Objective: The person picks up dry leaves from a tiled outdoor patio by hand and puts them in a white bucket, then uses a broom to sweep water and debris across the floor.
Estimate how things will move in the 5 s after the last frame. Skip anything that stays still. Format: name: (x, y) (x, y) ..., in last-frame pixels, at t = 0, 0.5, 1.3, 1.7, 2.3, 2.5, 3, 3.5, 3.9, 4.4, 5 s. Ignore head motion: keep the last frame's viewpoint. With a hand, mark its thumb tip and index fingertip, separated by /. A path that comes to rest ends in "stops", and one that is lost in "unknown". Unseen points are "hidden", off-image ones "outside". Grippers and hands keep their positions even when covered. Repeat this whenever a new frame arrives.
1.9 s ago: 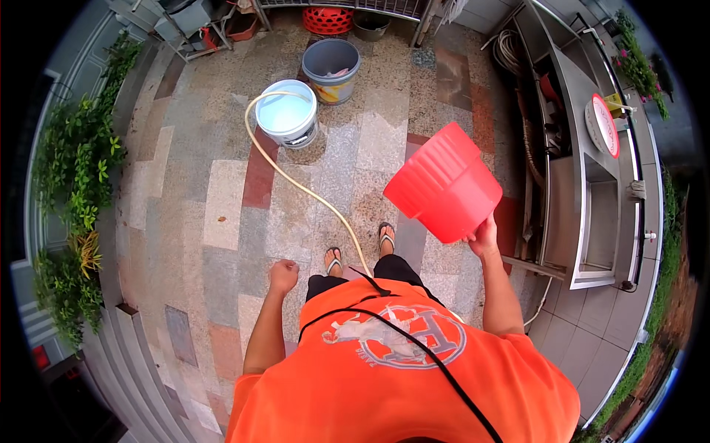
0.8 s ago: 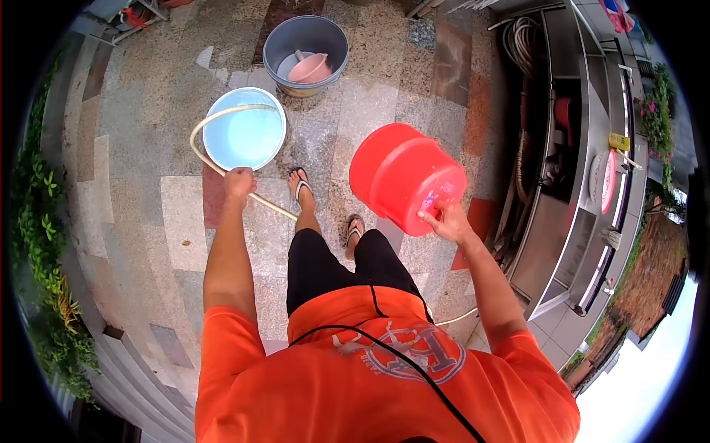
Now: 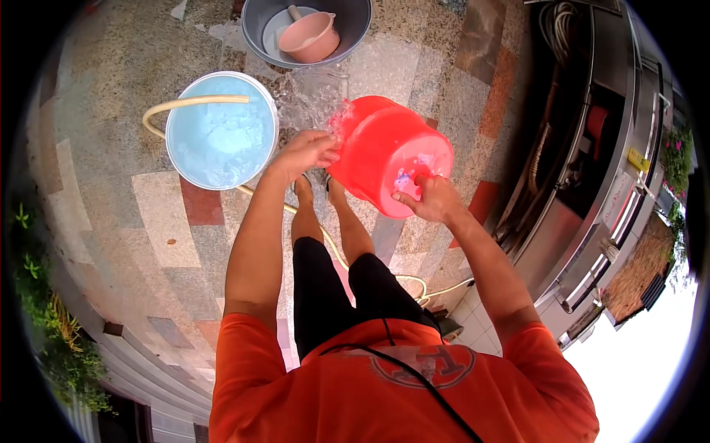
red plastic bucket: (389, 154) (391, 141) (375, 158) (363, 162) (384, 135) (386, 133) (394, 142) (389, 150) (387, 174) (364, 227) (357, 239)
pale yellow garden hose: (290, 208) (290, 208) (290, 208) (290, 208) (290, 208) (290, 208) (290, 208) (290, 208) (290, 208) (323, 235) (322, 231)
left hand: (324, 130)/(334, 136) (205, 143)/(212, 147) (207, 141)/(215, 145) (291, 118)/(295, 116) (224, 132)/(239, 131) (310, 139)/(318, 145) (213, 152)/(218, 156) (304, 138)/(321, 145) (145, 125)/(146, 123) (169, 104)/(159, 106) (156, 118)/(150, 114)
right hand: (398, 197)/(418, 184) (404, 196)/(423, 176) (408, 202)/(414, 192) (397, 198)/(402, 189) (431, 140)/(420, 163) (434, 139)/(420, 159) (453, 173)/(428, 179) (449, 203)/(419, 190) (426, 205)/(407, 215) (386, 244)/(374, 254) (381, 250)/(368, 266)

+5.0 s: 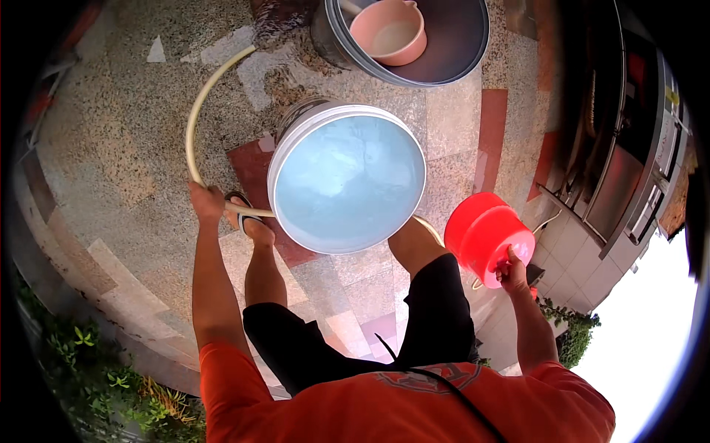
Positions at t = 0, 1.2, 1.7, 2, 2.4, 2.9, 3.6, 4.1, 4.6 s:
red plastic bucket: (488, 238) (479, 350) (461, 351) (461, 361) (388, 402) (360, 398) (346, 404) (337, 410) (330, 412)
pale yellow garden hose: (429, 228) (515, 316) (434, 213) stops
left hand: (211, 185)/(201, 185) (454, 129)/(418, 118) (380, 196)/(359, 181) (360, 268)/(347, 265) (452, 234)/(444, 236) (486, 277)/(480, 275) (471, 321)/(469, 318) (447, 355)/(447, 351) (416, 382)/(417, 378)
right hand: (512, 243)/(506, 261) (490, 357)/(478, 365) (464, 358)/(455, 364) (461, 370)/(450, 372) (390, 397)/(376, 406) (366, 398)/(354, 400) (352, 398)/(342, 401) (339, 411)/(332, 414) (327, 415)/(326, 415)

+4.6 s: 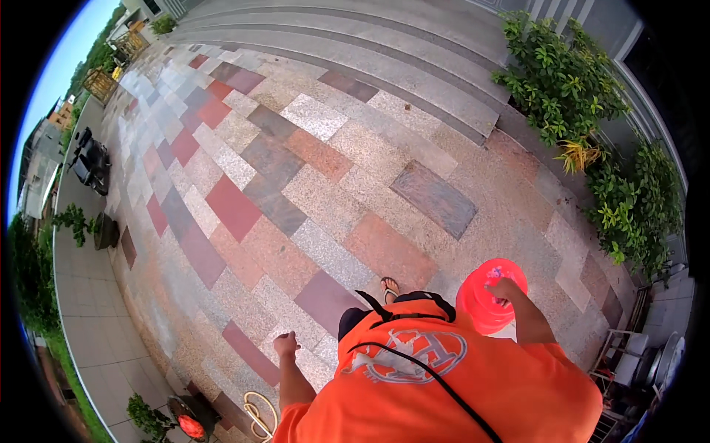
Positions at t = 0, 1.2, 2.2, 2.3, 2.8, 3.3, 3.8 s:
red plastic bucket: (490, 295) (456, 159) outside outside (462, 3) (463, 2) outside
left hand: (298, 332)/(297, 331) (312, 95)/(311, 94) (345, 22)/(345, 25) (354, 10)/(354, 13) (366, 0)/(364, 2) outside outside
right hand: (493, 286)/(503, 300) (447, 154)/(462, 172) outside outside outside/(477, 6) outside/(471, 5) outside

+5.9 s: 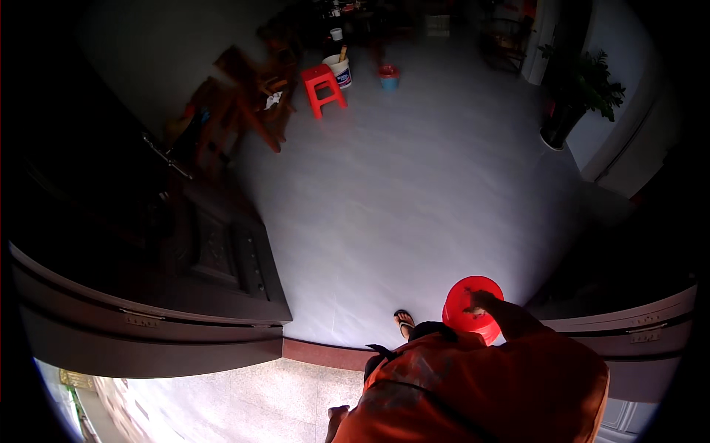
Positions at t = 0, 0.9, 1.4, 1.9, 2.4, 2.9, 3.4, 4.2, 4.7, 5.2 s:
red plastic bucket: (473, 308) (310, 130) (292, 112) (282, 145) (258, 161) (243, 162) (243, 162) hidden hidden hidden
left hand: (347, 403)/(347, 405) (316, 174)/(293, 165) (300, 152)/(284, 159) (291, 173)/(285, 190) (258, 185)/(260, 194) (273, 184)/(270, 188) (269, 159)/(267, 160) (303, 141)/(303, 140) (358, 132)/(359, 131) (399, 183)/(402, 182)
right hand: (465, 315)/(469, 289) (318, 174)/(318, 177) (303, 147)/(303, 147) (370, 165)/(378, 166) (355, 173)/(361, 176) (318, 138)/(323, 142) (328, 171)/(338, 174) (314, 226)/(317, 237) unknown

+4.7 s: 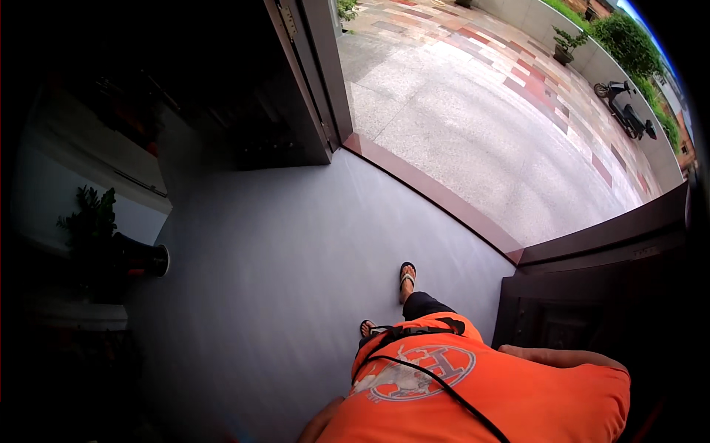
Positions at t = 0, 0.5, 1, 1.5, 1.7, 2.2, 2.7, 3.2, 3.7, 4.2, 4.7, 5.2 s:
left hand: (355, 405)/(352, 407) (365, 308)/(358, 310) (383, 196)/(374, 200) (403, 130)/(397, 135) (423, 110)/(416, 116) (459, 71)/(453, 78) (470, 30)/(465, 35) (473, 17)/(470, 20) (480, 9)/(476, 8) (456, 1)/(453, 3) (431, 8)/(430, 9) (444, 33)/(443, 35)

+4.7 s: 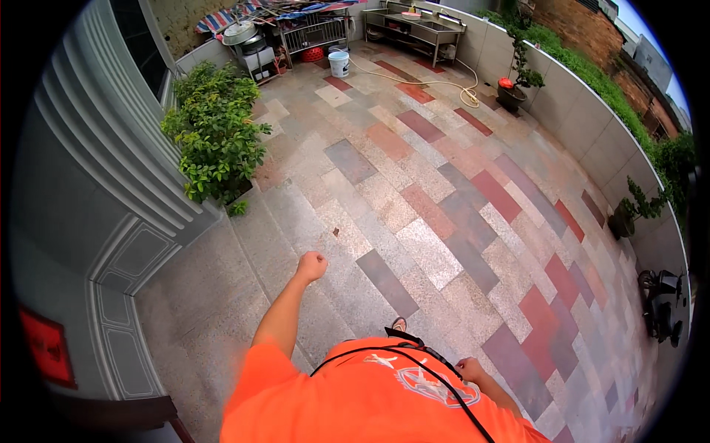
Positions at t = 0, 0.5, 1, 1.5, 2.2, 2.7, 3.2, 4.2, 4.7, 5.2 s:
left hand: (311, 266)/(310, 267) (348, 314)/(345, 315) (377, 197)/(374, 199) (343, 170)/(344, 175) (352, 115)/(350, 119) (351, 92)/(349, 96) (341, 87)/(342, 89) (336, 65)/(337, 66) (328, 61)/(329, 61) (323, 58)/(324, 58)
right hand: (446, 368)/(449, 367) (464, 331)/(466, 335) (453, 257)/(455, 261) (454, 170)/(455, 173) (422, 100)/(424, 101) (414, 86)/(416, 88) (383, 54)/(385, 55) (336, 10)/(337, 12) outside outside

